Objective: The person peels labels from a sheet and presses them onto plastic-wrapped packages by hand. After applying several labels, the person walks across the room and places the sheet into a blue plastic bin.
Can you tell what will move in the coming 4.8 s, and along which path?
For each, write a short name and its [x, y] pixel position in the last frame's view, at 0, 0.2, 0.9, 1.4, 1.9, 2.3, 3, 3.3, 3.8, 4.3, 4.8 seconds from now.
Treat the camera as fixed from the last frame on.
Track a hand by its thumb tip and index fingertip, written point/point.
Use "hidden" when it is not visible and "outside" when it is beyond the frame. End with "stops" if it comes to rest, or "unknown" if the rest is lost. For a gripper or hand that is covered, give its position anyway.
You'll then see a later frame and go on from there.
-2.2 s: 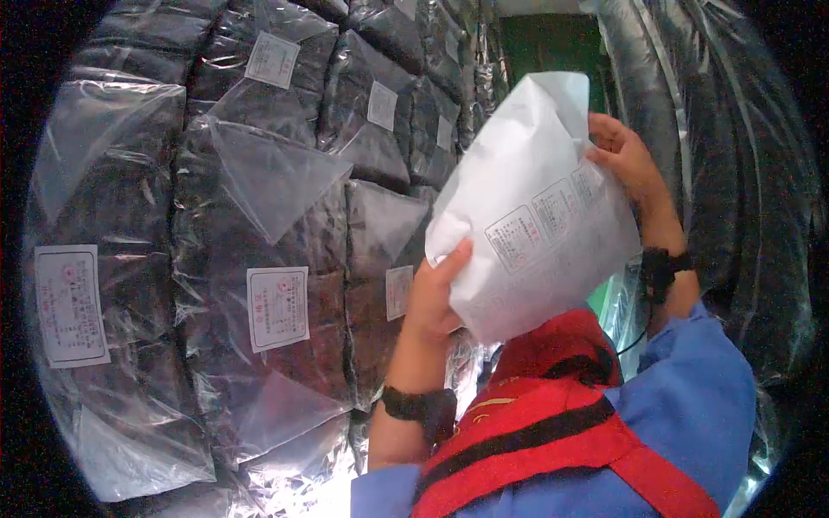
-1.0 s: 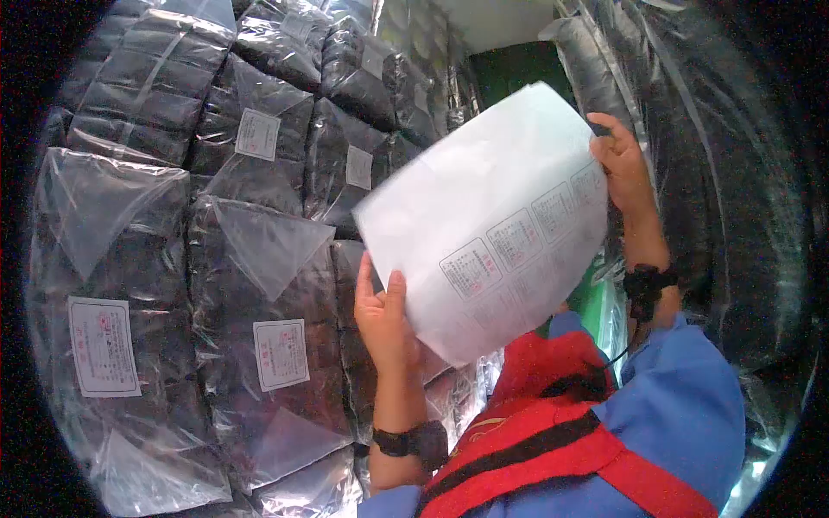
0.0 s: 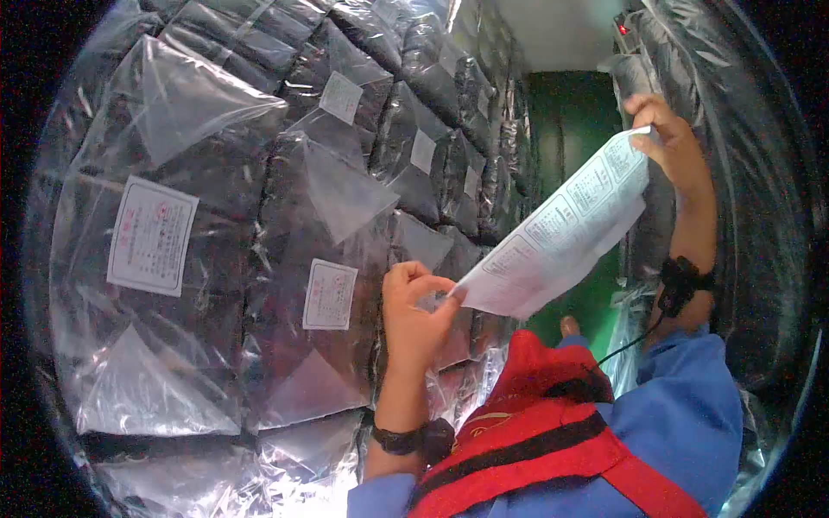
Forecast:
white sheet of printed labels: [563, 231] [546, 227] [513, 261] [526, 255] [514, 254] [518, 238] [499, 261] [489, 298] [524, 256] [475, 224] [468, 220]
white certificate label sticker: hidden hidden hidden hidden hidden hidden hidden hidden [555, 211] [438, 297] [427, 301]
left hand: [456, 289]/[446, 283] [494, 307]/[492, 293] [420, 322]/[435, 307] [425, 329]/[438, 319] [419, 339]/[429, 325] [399, 312]/[407, 296] [454, 300]/[452, 286] [475, 291]/[477, 274] [475, 261]/[481, 269] [447, 237]/[454, 240] [430, 236]/[429, 238]
right hand: [638, 135]/[636, 122] [591, 109]/[589, 101] [512, 112]/[501, 91] [517, 102]/[506, 79] [507, 92]/[494, 71] [542, 82]/[525, 67] [472, 298]/[467, 277] [493, 272]/[494, 264] [580, 196]/[571, 200] [466, 290]/[466, 277] [455, 283]/[467, 280]

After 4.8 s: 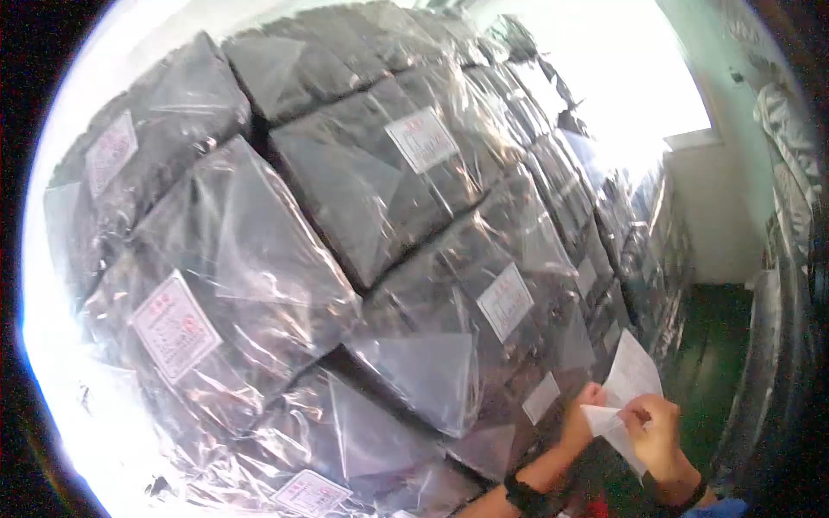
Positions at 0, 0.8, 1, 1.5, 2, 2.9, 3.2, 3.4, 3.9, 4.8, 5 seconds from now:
white sheet of printed labels: [631, 388] [617, 438] [611, 427] [613, 425] [616, 426] [634, 382] [650, 389] [655, 418] [644, 438] [664, 441] [664, 435]
white certificate label sticker: [602, 420] [351, 24] [343, 20] [347, 33] [347, 35] hidden hidden hidden hidden hidden hidden
left hand: [605, 391]/[601, 394] [611, 409]/[609, 409] [608, 404]/[607, 407] [609, 401]/[609, 400] [607, 407]/[604, 403] [605, 397]/[605, 396] [616, 408]/[620, 410] [626, 430]/[629, 427] [637, 477]/[641, 467] [670, 477]/[671, 475] [670, 479]/[669, 477]
right hand: [623, 414]/[630, 413] [369, 23]/[380, 34] [362, 21]/[373, 31] [358, 30]/[371, 38] [367, 28]/[379, 8] [591, 291]/[585, 241] [657, 444]/[661, 409] [669, 461]/[667, 451] [649, 489]/[657, 471] [674, 487]/[677, 479] [675, 486]/[679, 476]

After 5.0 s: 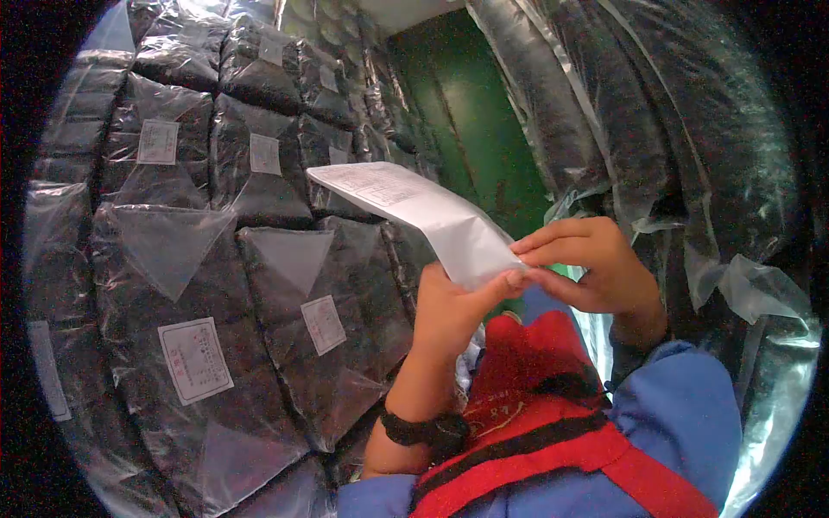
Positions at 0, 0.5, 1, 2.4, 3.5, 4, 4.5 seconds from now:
white sheet of printed labels: [434, 218] [439, 211] [493, 220] [499, 263] [491, 258] [487, 234] [468, 244]
white certificate label sticker: hidden hidden [543, 193] [396, 283] [387, 274] stops
left hand: [516, 272]/[510, 262] [516, 275]/[512, 264] [476, 254]/[484, 246] [509, 278]/[514, 278] [496, 278]/[498, 276] [474, 269]/[476, 268] [487, 264]/[486, 261]
right hand: [538, 274]/[529, 260] [538, 263]/[534, 256] [567, 176]/[558, 178] [394, 274]/[397, 271] [392, 305]/[393, 311] [520, 269]/[505, 256] [492, 266]/[492, 256]

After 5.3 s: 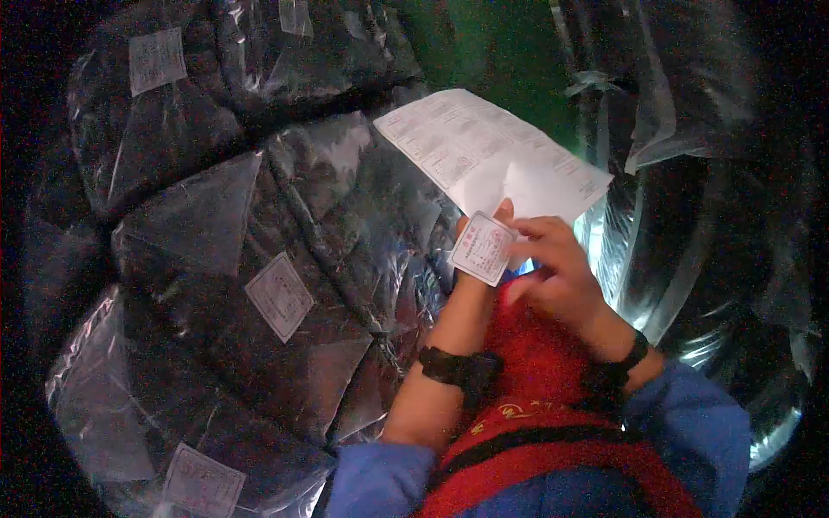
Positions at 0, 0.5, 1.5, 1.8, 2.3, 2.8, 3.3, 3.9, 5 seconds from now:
white sheet of printed labels: [492, 158] [485, 149] [493, 186] [498, 194] [488, 176] [460, 180] [456, 190] [465, 200] [489, 158]
white certificate label sticker: [483, 247] [499, 233] [364, 219] stops
left hand: [510, 207]/[505, 209] [503, 203]/[509, 195] [516, 220]/[508, 216] [514, 229]/[506, 224] [484, 229]/[473, 224] [463, 216]/[459, 206] [465, 217]/[463, 210] [472, 211]/[467, 198] [481, 191]/[478, 192]
right hand: [514, 257]/[511, 238] [518, 214]/[525, 207] [362, 206]/[376, 160] [342, 276]/[350, 198] [507, 252]/[496, 188] [471, 209]/[464, 195] [481, 208]/[469, 200] [485, 195]/[483, 190] [502, 202]/[503, 199]

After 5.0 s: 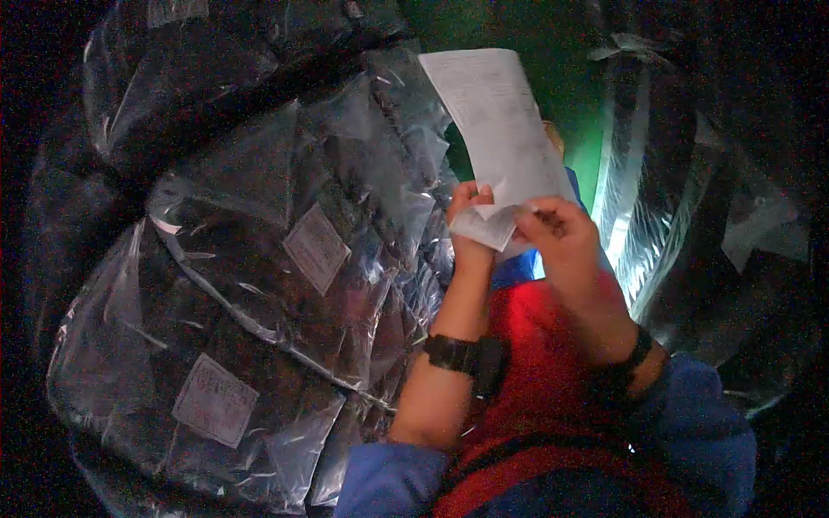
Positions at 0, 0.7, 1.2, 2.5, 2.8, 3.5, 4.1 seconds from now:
white sheet of printed labels: [503, 140] [499, 162] [515, 167] [494, 164] [494, 180] [507, 126] [520, 160]
white certificate label sticker: [484, 227] [397, 173] [388, 166] stops
white certificate label sticker: hidden hidden hidden hidden hidden [477, 175] [474, 128]
left hand: [489, 185]/[485, 183] [499, 220]/[499, 215] [511, 217]/[506, 207] [485, 174]/[470, 159] [482, 180]/[477, 169] [486, 158]/[482, 147] [491, 169]/[486, 162]
right hand: [518, 216]/[520, 209] [389, 157]/[401, 157] [390, 148]/[408, 127] [489, 166]/[482, 151] [494, 166]/[488, 157] [506, 194]/[502, 180] [477, 113]/[484, 113]

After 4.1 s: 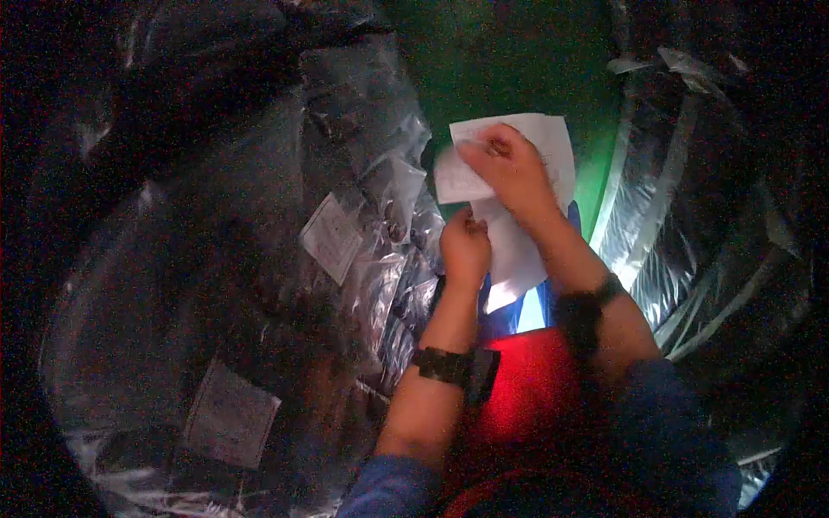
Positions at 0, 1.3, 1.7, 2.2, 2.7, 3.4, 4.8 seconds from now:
white sheet of printed labels: [518, 207] [498, 204] [513, 182] [511, 229] [511, 235] [518, 202] [506, 175]
white certificate label sticker: [460, 176] [385, 131] stops
white certificate label sticker: hidden hidden hidden hidden [523, 162] [524, 158] [474, 190]
left hand: [479, 219]/[472, 207] [477, 218]/[478, 210] [478, 198]/[469, 185] [474, 195]/[470, 180] [488, 194]/[485, 188] [499, 167]/[493, 172] [457, 157]/[459, 161]
right hand: [464, 151]/[473, 146] [455, 112]/[463, 82] [478, 117]/[486, 116] [482, 184]/[477, 171] [539, 140]/[532, 143] [539, 142]/[533, 147] [516, 197]/[516, 178]

